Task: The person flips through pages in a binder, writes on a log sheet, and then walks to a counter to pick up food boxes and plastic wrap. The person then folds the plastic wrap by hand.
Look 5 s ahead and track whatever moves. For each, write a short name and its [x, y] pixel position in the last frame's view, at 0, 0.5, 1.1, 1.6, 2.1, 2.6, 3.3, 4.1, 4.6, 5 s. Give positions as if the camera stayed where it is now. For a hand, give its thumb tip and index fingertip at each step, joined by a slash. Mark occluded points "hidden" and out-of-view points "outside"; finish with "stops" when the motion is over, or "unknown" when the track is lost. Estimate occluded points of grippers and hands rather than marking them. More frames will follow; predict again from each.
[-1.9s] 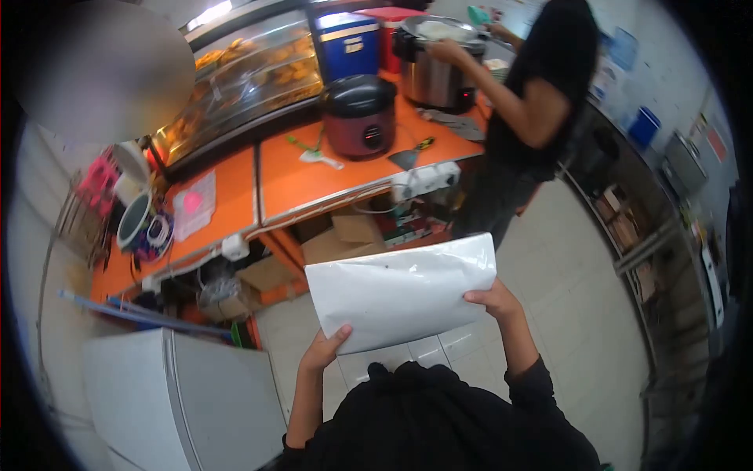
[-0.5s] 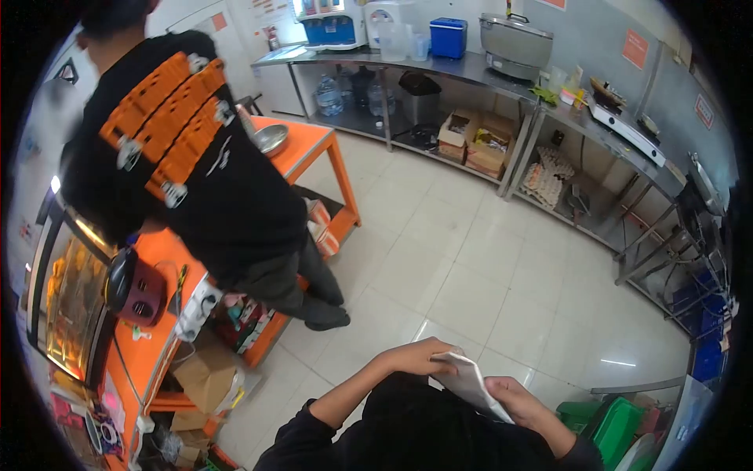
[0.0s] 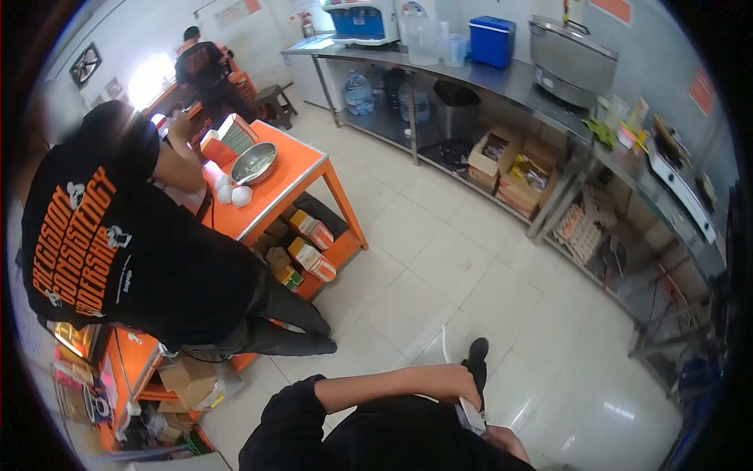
white wrapping sheets in clear plastic sleeve: [471, 417] [487, 259] [439, 146] [374, 106] [302, 89] [255, 85] [238, 88] [231, 97] [258, 93] [271, 99]
stack of yellow, green and white food boxes: [229, 139] [229, 139] [229, 139] [229, 139] [229, 139] [229, 139] [229, 139] [229, 139] [223, 143] [209, 151]
left hand: [464, 409]/[473, 411] [522, 236]/[528, 233] [436, 116]/[444, 116] [360, 90]/[366, 83] [285, 75]/[287, 78] [234, 77]/[241, 72] [231, 74]/[231, 77] [226, 76]/[222, 80] [239, 76]/[241, 80] [240, 93]/[236, 91]
right hand: [486, 425]/[476, 432] [536, 260]/[536, 267] [444, 117]/[449, 123] [375, 71]/[375, 75] [295, 57]/[299, 59] [243, 58]/[246, 60] [220, 70]/[222, 72] [210, 82]/[214, 88] [234, 118]/[225, 125] [213, 128]/[212, 130]

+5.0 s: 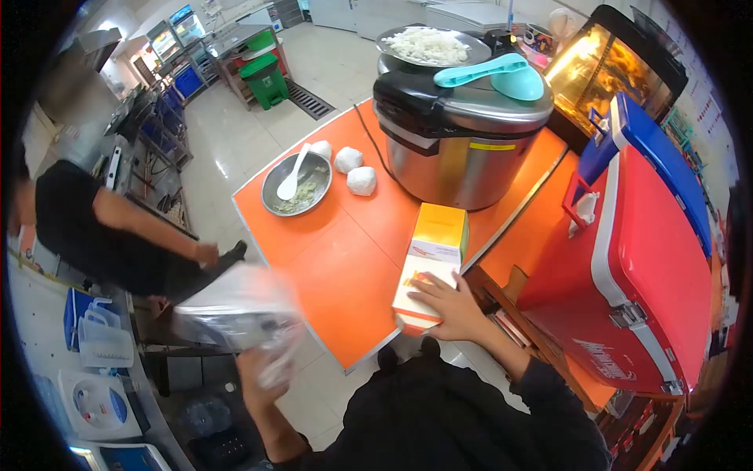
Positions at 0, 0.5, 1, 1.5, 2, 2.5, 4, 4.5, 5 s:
white wrapping sheets in clear plastic sleeve: [239, 312] [351, 275] stops
stack of yellow, green and white food boxes: [431, 266] [454, 260] [443, 255] [455, 309] [491, 366] [451, 362] [309, 282] [348, 284] hidden
left hand: [289, 366]/[277, 340] [357, 331]/[371, 313] unknown
right hand: [429, 326]/[412, 294] [463, 310]/[460, 285] [473, 283]/[466, 272] [482, 362]/[499, 307] [467, 416]/[466, 383] [421, 425]/[400, 414] [302, 283]/[308, 283] [350, 283]/[358, 283] [233, 336]/[232, 322]

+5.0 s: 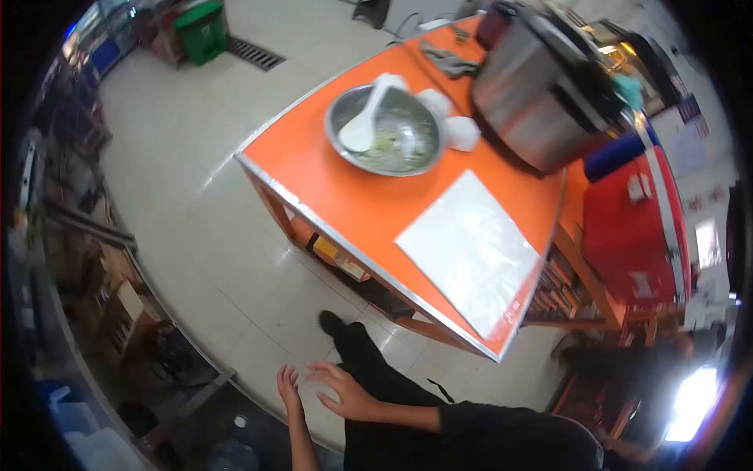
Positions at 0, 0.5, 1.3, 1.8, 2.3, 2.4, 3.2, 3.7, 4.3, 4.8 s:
left hand: [287, 370]/[287, 363] [437, 379]/[433, 365] [513, 334]/[513, 324] [509, 327]/[506, 326] [515, 317]/[514, 317] [511, 316]/[510, 317] [518, 322]/[513, 323] [522, 329]/[510, 318] [452, 322]/[442, 308] [419, 276]/[415, 274]
right hand: [325, 388]/[314, 369] [531, 297]/[525, 286] [524, 285]/[523, 283] [535, 310]/[532, 306] [530, 305]/[527, 304] [542, 305]/[541, 304] [528, 315]/[516, 309] [526, 311]/[513, 304] [543, 302]/[526, 298] [564, 288]/[554, 291]

